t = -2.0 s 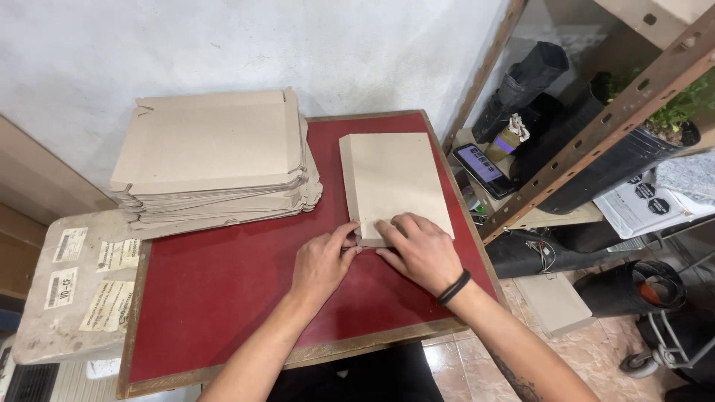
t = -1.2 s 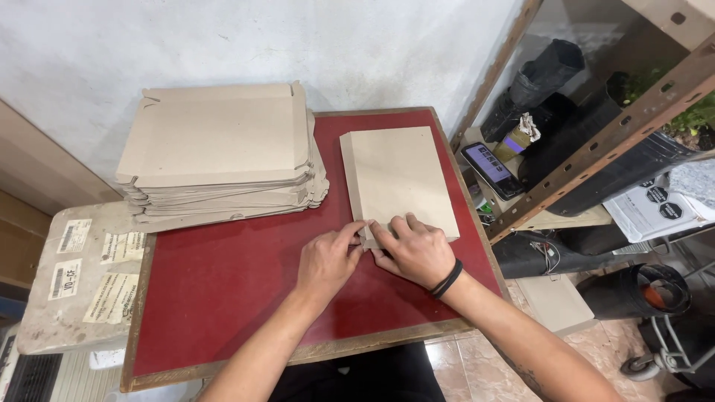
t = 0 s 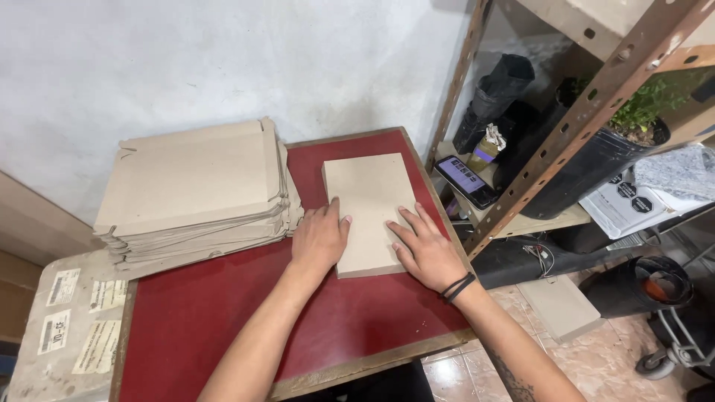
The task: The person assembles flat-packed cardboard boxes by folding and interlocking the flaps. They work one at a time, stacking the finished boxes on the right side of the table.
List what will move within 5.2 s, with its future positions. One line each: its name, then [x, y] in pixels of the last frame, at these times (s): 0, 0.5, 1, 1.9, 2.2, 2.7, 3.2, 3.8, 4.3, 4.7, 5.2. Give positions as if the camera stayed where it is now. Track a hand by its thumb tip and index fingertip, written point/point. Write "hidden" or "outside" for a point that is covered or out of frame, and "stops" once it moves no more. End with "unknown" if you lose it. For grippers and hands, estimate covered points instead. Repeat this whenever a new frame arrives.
closed brown cardboard box: [372, 213] [376, 212] [375, 207] [367, 172] stops
brown cardboard box base: [190, 179] [190, 179] [190, 179] [189, 179] [187, 176] [176, 179] [234, 232] [300, 305] [304, 346] [319, 338] [321, 341]
left hand: [346, 216]/[336, 201] [360, 194]/[334, 176] [351, 199]/[335, 189] [208, 223]/[213, 214] [204, 215]/[202, 213] [177, 203]/[183, 202] [268, 277]/[276, 270] [342, 361]/[334, 342] [310, 308]/[296, 283] [324, 283]/[325, 275] [329, 262]/[330, 241]
right hand: [394, 246]/[388, 226] [394, 251]/[390, 226] [390, 261]/[388, 224] [356, 229]/[348, 214] [344, 240]/[338, 235] [344, 241]/[340, 238] [351, 231]/[345, 229] [345, 296]/[338, 285] [346, 355]/[332, 342] [353, 247]/[350, 230] [354, 248]/[350, 234]

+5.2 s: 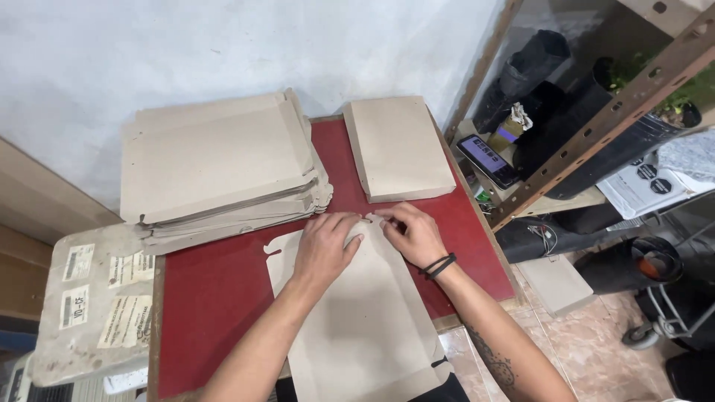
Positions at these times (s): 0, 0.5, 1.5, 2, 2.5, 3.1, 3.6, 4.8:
brown cardboard box base: [354, 316] [354, 319] [316, 330] [321, 305] [316, 303] [318, 306] [320, 306] [336, 319]
left hand: [359, 240]/[360, 219] [358, 237]/[362, 224] [339, 277]/[326, 263] [357, 269]/[364, 259] [351, 235]/[352, 223] [349, 234]/[351, 233] [351, 234]/[352, 232] [353, 298]/[353, 279]
right hand: [385, 226]/[380, 213] [378, 230]/[369, 222] [391, 262]/[390, 255] [376, 222]/[371, 215] [383, 221]/[376, 217] [388, 222]/[381, 218] [375, 224]/[369, 220] [374, 238]/[368, 228]

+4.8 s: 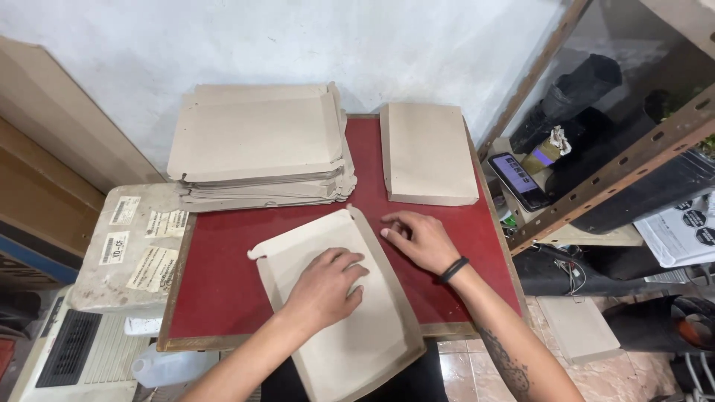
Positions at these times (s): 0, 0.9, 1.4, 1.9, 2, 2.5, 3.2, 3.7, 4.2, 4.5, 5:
brown cardboard box base: [338, 305] [340, 308] [340, 308] [346, 309] [336, 310] [327, 300] [324, 287] [323, 287] [326, 286] [349, 283] [421, 282]
left hand: [359, 288]/[362, 271] [354, 234]/[355, 224] [358, 232]/[355, 225] [353, 276]/[341, 254] [357, 281]/[346, 255] [370, 285]/[371, 278] [365, 237]/[365, 224] [365, 236]/[365, 225] [359, 237]/[356, 228] [310, 244]/[310, 232] [355, 278]/[353, 259]
right hand: [388, 235]/[385, 225] [382, 224]/[376, 217] [375, 226]/[370, 221] [392, 231]/[389, 227] [394, 230]/[390, 228] [385, 231]/[380, 219] [391, 227]/[385, 217] [384, 227]/[376, 219] [387, 226]/[382, 215] [397, 220]/[396, 207] [389, 286]/[390, 260]

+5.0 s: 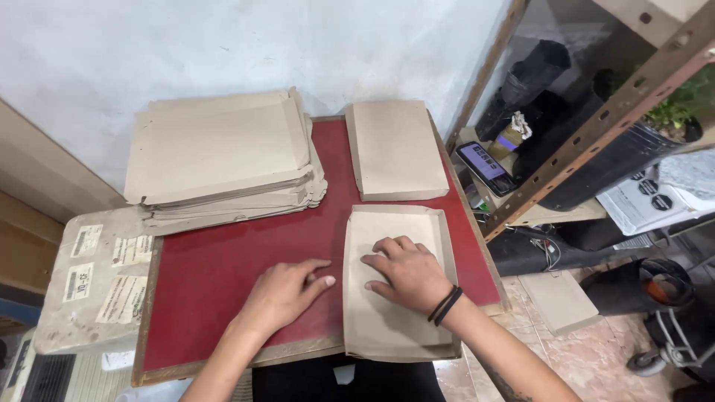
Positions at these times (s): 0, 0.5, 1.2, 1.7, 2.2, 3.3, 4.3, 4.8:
brown cardboard box base: [399, 279] [449, 261] [458, 258] stops
brown cardboard box lid: [220, 150] [220, 150] [219, 152] [218, 148] [219, 175] [287, 311] [283, 322] [279, 323]
left hand: [333, 283]/[330, 264] [289, 274]/[288, 269] [291, 274]/[290, 272] [288, 272]/[287, 272] [258, 258]/[261, 253] [221, 266]/[226, 243] [279, 233]/[290, 233] [278, 230]/[280, 230]
right hand: [369, 286]/[368, 260] [423, 273]/[412, 252] [274, 192]/[270, 177] [270, 179]/[268, 177] [269, 194]/[266, 198] [304, 277]/[300, 265] [314, 229]/[306, 218] [304, 234]/[296, 224]

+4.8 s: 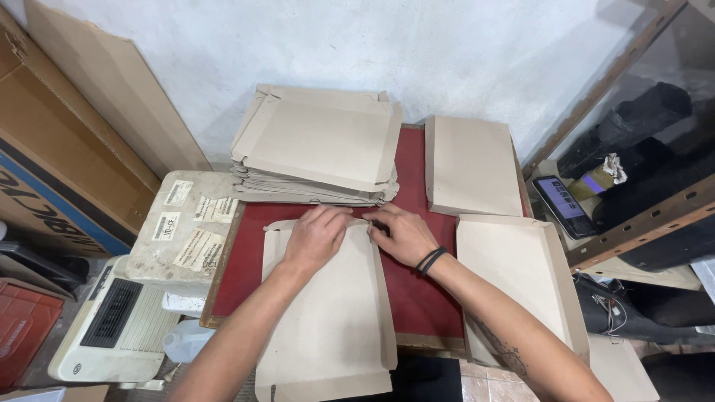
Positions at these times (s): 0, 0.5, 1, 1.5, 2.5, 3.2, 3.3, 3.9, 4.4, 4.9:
brown cardboard box lid: [326, 309] [310, 315] [318, 303] [321, 294] [317, 295] [342, 310] [344, 312] [344, 314] [343, 320] [321, 310]
left hand: [345, 222]/[347, 222] [370, 282]/[367, 269] [358, 255]/[362, 235] [362, 241]/[365, 226] [361, 272]/[353, 261] [367, 279]/[374, 269] [361, 253]/[363, 229] [361, 244]/[359, 229] [364, 245]/[356, 241] [376, 293]/[374, 278]
right hand: [370, 231]/[363, 220] [371, 233]/[371, 228] [383, 238]/[378, 224] [391, 229]/[385, 219] [391, 239]/[392, 238] [382, 235]/[375, 217] [383, 238]/[376, 219] [382, 236]/[374, 223] [378, 238]/[372, 227] [380, 241]/[379, 236]

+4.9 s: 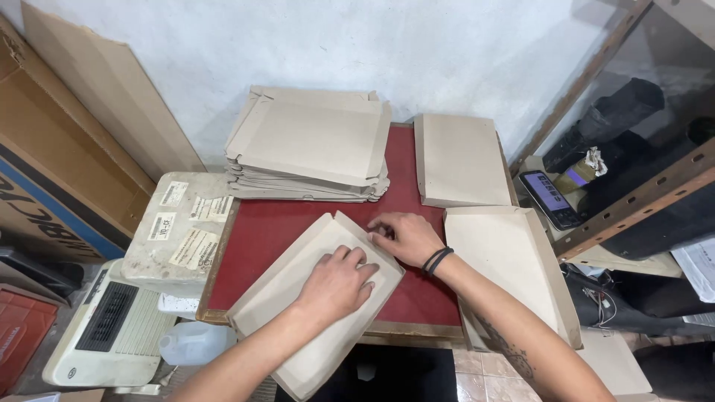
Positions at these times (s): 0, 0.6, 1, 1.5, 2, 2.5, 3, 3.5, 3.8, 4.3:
brown cardboard box base: [509, 278] [509, 278] [509, 278] [509, 278] [509, 278] [494, 285] [475, 306] [456, 284] [457, 284] [444, 279]
brown cardboard box lid: [316, 304] [332, 295] [338, 290] [375, 276] [536, 182] [571, 221] [520, 261] [478, 289] [472, 286] [454, 280]
left hand: [370, 286]/[367, 272] [321, 252]/[320, 225] [315, 248]/[319, 231] [331, 242]/[331, 216] [470, 355]/[464, 317] [463, 364]/[484, 346] [437, 370]/[459, 359] [424, 352]/[428, 330] [427, 349]/[434, 316] [417, 344]/[409, 299]
right hand: [373, 235]/[372, 230] [381, 239]/[379, 231] [386, 240]/[382, 222] [424, 236]/[412, 218] [649, 219]/[638, 187] [671, 272]/[646, 236] [592, 316]/[569, 291] [523, 352]/[504, 335] [509, 358]/[495, 337] [485, 354]/[470, 331]

